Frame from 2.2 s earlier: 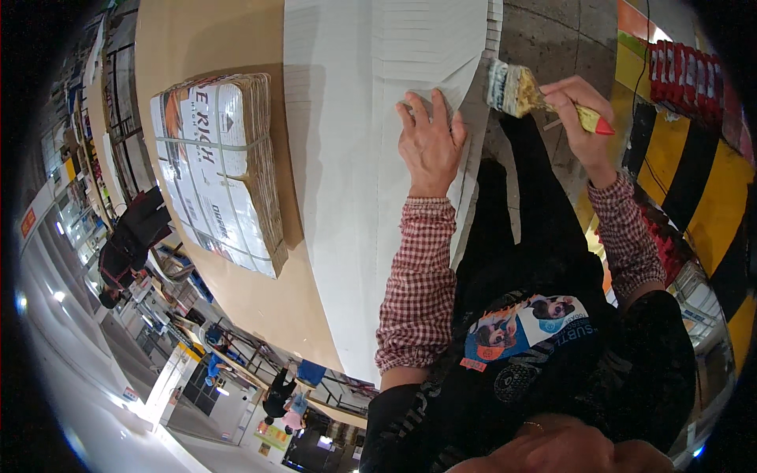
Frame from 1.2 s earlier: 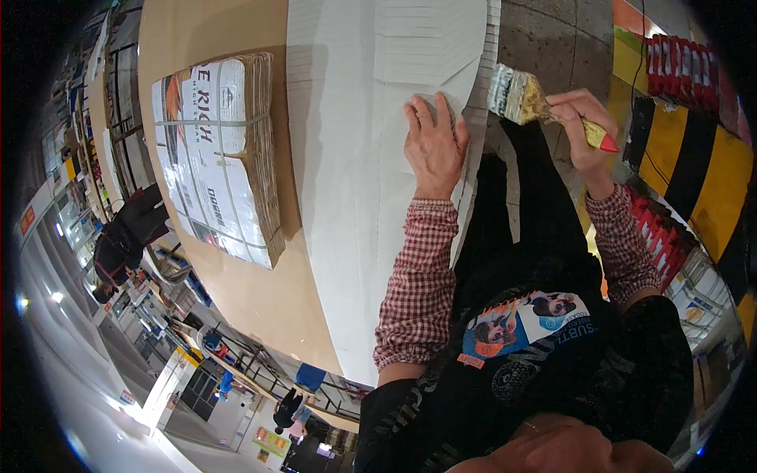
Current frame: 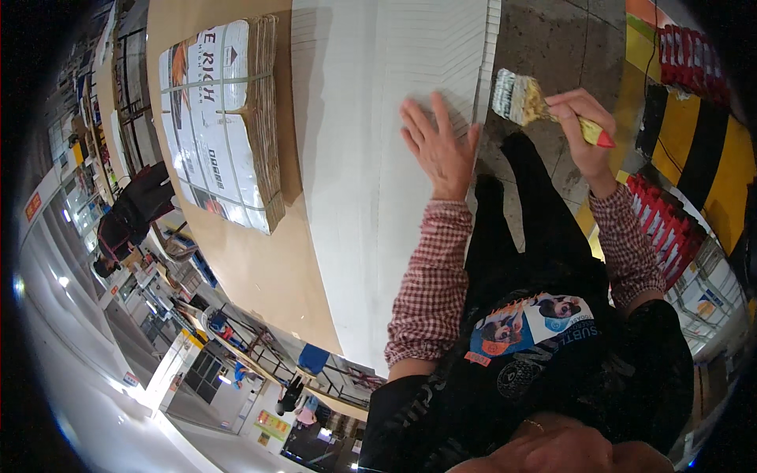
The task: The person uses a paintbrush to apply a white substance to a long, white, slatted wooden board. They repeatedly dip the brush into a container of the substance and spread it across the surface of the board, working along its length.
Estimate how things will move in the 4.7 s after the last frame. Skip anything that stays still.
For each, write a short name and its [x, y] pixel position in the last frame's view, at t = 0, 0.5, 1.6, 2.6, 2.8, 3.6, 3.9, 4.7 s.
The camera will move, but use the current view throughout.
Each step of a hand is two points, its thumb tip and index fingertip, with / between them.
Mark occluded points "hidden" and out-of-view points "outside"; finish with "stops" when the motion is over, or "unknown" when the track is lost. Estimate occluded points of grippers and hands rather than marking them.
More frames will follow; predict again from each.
paintbrush with red-tipped yellow handle: [543, 105] [532, 112] [526, 152] [532, 152] [527, 124] [512, 198] [511, 211] [494, 219]
left hand: [472, 122]/[435, 99] [452, 135]/[435, 114] [446, 164]/[432, 142] [446, 193]/[424, 171] [443, 193]/[422, 172] [443, 191]/[425, 170] [456, 207]/[420, 185] [446, 212]/[422, 191]
right hand: [558, 105]/[550, 106] [548, 115]/[539, 113] [540, 157]/[533, 155] [553, 151]/[541, 145] [548, 122]/[535, 122] [526, 199]/[519, 195] [526, 211]/[519, 208] [506, 220]/[501, 218]

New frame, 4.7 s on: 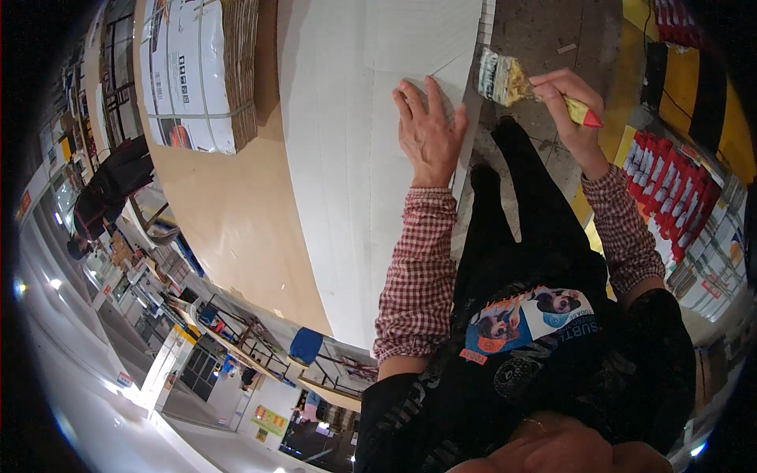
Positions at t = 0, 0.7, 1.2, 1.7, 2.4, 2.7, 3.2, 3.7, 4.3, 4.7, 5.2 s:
paintbrush with red-tipped yellow handle: [530, 86] [532, 117] [528, 129] [519, 142] [531, 82] [523, 105] [499, 171] [502, 189] [512, 180] [496, 178] [490, 196]
left hand: [460, 107]/[428, 82] [445, 129]/[424, 108] [454, 158]/[416, 136] [438, 155]/[420, 137] [443, 175]/[411, 154] [437, 174]/[412, 154] [436, 171]/[415, 153] [442, 177]/[409, 157] [428, 183]/[410, 165] [430, 181]/[415, 163] [437, 182]/[417, 164]
right hand: [546, 84]/[538, 86] [547, 115]/[539, 114] [548, 132]/[539, 132] [534, 147]/[529, 147] [561, 77]/[543, 76] [545, 97]/[530, 95] [515, 167]/[508, 166] [524, 191]/[516, 188] [537, 186]/[528, 184] [513, 182]/[504, 180] [502, 197]/[496, 195]

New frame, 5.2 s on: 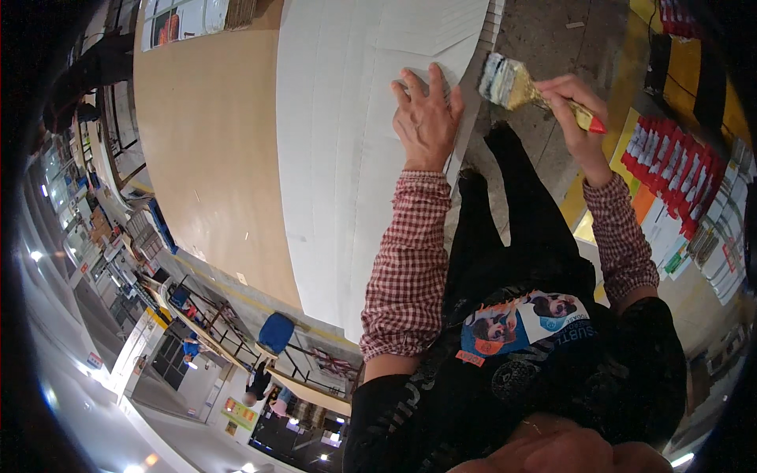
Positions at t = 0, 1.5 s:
paintbrush with red-tipped yellow handle: [536, 91] [511, 139]
left hand: [457, 92]/[433, 68] [437, 143]/[419, 121]
right hand: [553, 93]/[544, 91] [528, 146]/[521, 144]

